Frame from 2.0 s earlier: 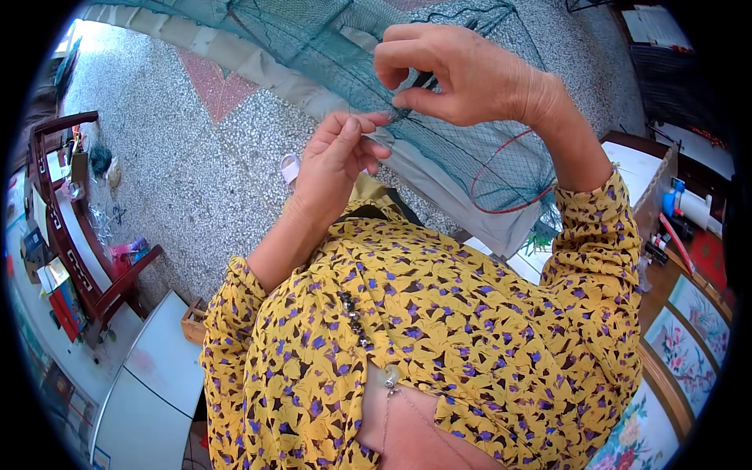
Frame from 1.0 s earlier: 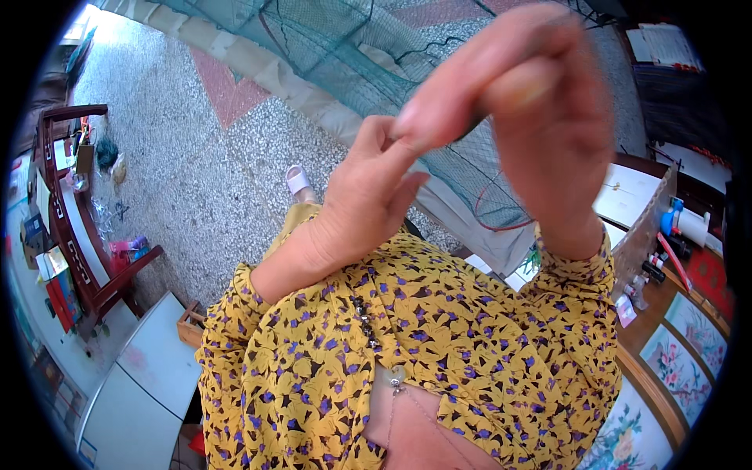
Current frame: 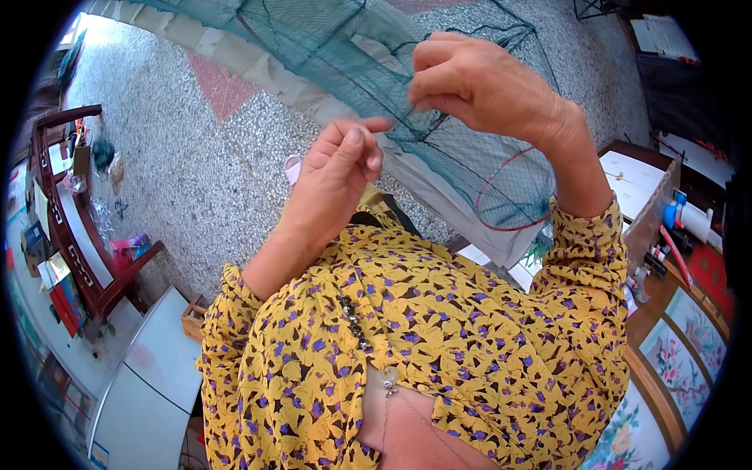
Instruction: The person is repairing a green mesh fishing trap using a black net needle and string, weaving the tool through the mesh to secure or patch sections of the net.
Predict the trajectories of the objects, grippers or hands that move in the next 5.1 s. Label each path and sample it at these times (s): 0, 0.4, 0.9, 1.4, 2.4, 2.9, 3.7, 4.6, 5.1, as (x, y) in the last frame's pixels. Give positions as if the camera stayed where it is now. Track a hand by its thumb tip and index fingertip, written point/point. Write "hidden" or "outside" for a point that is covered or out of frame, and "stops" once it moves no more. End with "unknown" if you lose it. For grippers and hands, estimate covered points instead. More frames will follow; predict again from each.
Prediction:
black net needle: (400, 135) (391, 132) (448, 131) (409, 126) (388, 124) (464, 156) hidden (364, 102) outside
left hand: (354, 126)/(369, 137) (350, 128)/(361, 138) (412, 162)/(409, 143) (323, 103)/(343, 111) (327, 124)/(340, 131) (406, 151)/(403, 128) (270, 96)/(288, 103) (305, 115)/(318, 123) (386, 142)/(398, 102)
right hand: (430, 100)/(438, 98) (391, 144)/(391, 128) (482, 127)/(434, 104) (451, 65)/(458, 39) (390, 133)/(390, 121) (460, 89)/(427, 58) (450, 54)/(448, 39) (355, 121)/(356, 106) unknown

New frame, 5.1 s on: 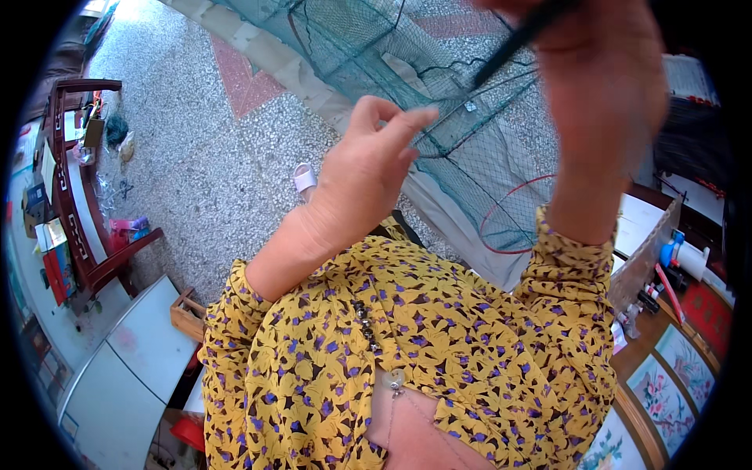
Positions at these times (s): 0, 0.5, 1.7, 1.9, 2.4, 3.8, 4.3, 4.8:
black net needle: (519, 39) hidden hidden hidden hidden (350, 105) (442, 62) (589, 30)
left hand: (411, 151)/(427, 117) (342, 84)/(359, 95) (342, 112)/(351, 113) (386, 122)/(375, 79) (327, 84)/(340, 92) (356, 100)/(354, 91) (365, 85)/(369, 89) (328, 70)/(342, 80)
right hand: outside (594, 31)/(570, 30) (365, 113)/(371, 105) (308, 117)/(312, 91) unknown

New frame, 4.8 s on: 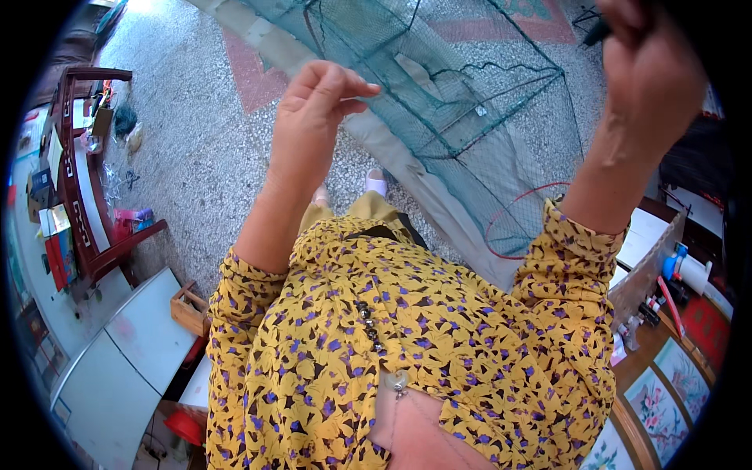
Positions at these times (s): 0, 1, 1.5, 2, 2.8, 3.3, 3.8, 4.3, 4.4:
black net needle: (597, 32) (383, 88) (384, 36) (542, 10) (415, 63) (354, 80) (589, 32) (586, 154) (583, 170)
left hand: (332, 71)/(345, 82) (337, 98)/(345, 101) (387, 99)/(379, 56) (323, 48)/(340, 61) (323, 80)/(335, 89) (359, 90)/(361, 82) (398, 35)/(401, 46) (491, 55)/(483, 68) (503, 60)/(493, 72)
right hand: outside (369, 98)/(369, 87) outside unknown

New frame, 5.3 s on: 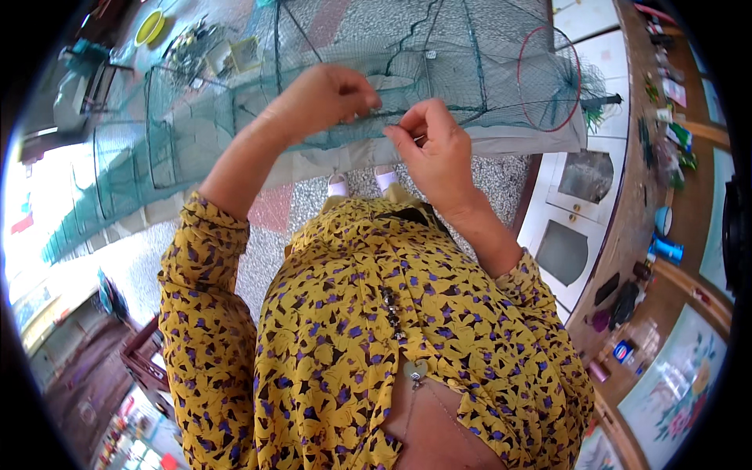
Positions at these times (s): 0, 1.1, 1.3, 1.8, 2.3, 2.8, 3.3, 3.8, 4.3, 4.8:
black net needle: (417, 141) (481, 133) (492, 132) (480, 141) (454, 222) (380, 349) (402, 300) (422, 252) (438, 209) (517, 147)
green mesh fishing trap: (276, 100) (276, 100) (276, 100) (276, 100) (276, 100) (346, 179) (350, 190) (350, 171) stops
small metal snips: hidden hidden hidden hidden hidden hidden hidden hidden (276, 26) (374, 164)
left hand: (373, 98)/(371, 105) (459, 157)/(470, 148) (457, 134)/(463, 140) (431, 139)/(443, 131) (347, 15)/(348, 16) (336, 85)/(338, 84) (333, 108)/(335, 107) (327, 85)/(328, 84) (287, 14)/(301, 12) (367, 138)/(393, 137)
right hand: (393, 133)/(400, 119) (467, 131)/(477, 124) (469, 117)/(469, 120) (451, 130)/(474, 147) (421, 237)/(457, 236) (371, 343)/(406, 326) (369, 340)/(394, 320) (368, 318)/(394, 307) (406, 220)/(441, 217) (484, 142)/(512, 158)

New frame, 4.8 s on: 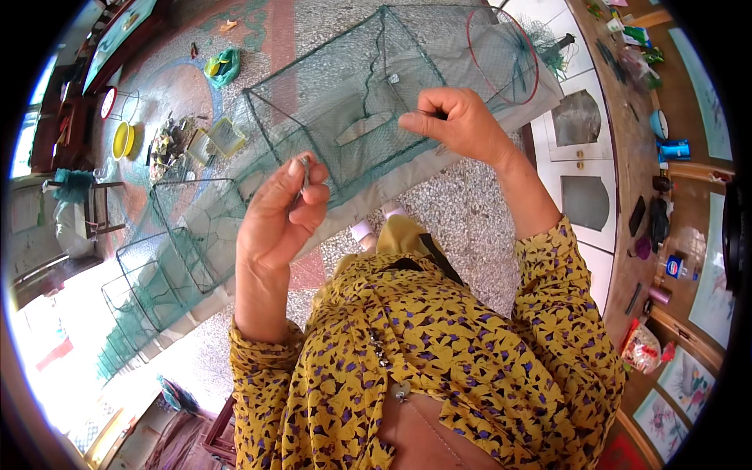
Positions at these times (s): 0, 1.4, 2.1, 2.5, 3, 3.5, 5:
black net needle: (436, 115) (341, 79) (336, 93) (356, 85) (390, 72) (288, 234) (367, 155)
left hand: (289, 164)/(313, 154) (316, 150)/(319, 143) (315, 147)/(316, 143) (327, 159)/(325, 154) (329, 160)/(324, 156) (332, 161)/(330, 155) (332, 146)/(331, 149)
right hand: (401, 125)/(438, 128) (309, 101)/(339, 87) (305, 118)/(332, 103) (313, 109)/(306, 102) outside (143, 179)/(160, 222) (360, 162)/(366, 153)

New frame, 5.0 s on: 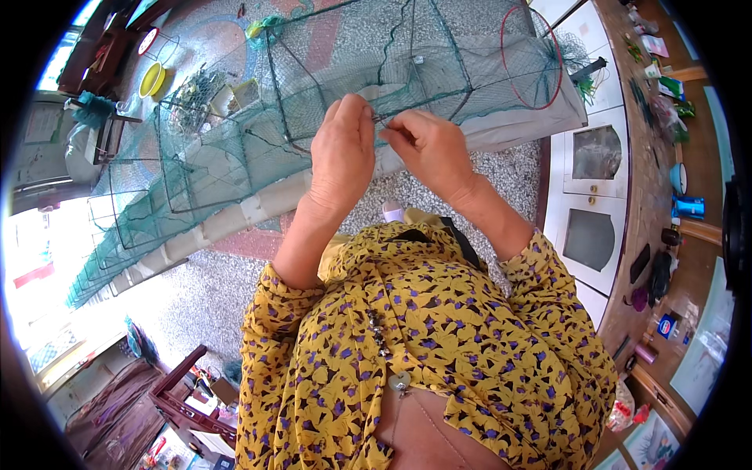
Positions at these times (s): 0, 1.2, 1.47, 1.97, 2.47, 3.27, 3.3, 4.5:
black net needle: (397, 129) (351, 228) (335, 265) (425, 161) (396, 79) (368, 17) (367, 18) hidden
small metal snips: hidden hidden hidden hidden (320, 167) (348, 171) (348, 171) hidden
left hand: (366, 109)/(364, 113) (366, 126)/(369, 115) (365, 123)/(365, 113) (380, 119)/(385, 109) (341, 151)/(348, 154) (319, 154)/(327, 152) (319, 155)/(327, 152) (344, 125)/(347, 127)
right hand: (388, 134)/(397, 127) (373, 155)/(376, 146) (321, 275)/(318, 275) (305, 253)/(309, 243) (425, 64)/(421, 64) (365, 88)/(367, 86) (364, 91)/(365, 87) (306, 104)/(302, 108)

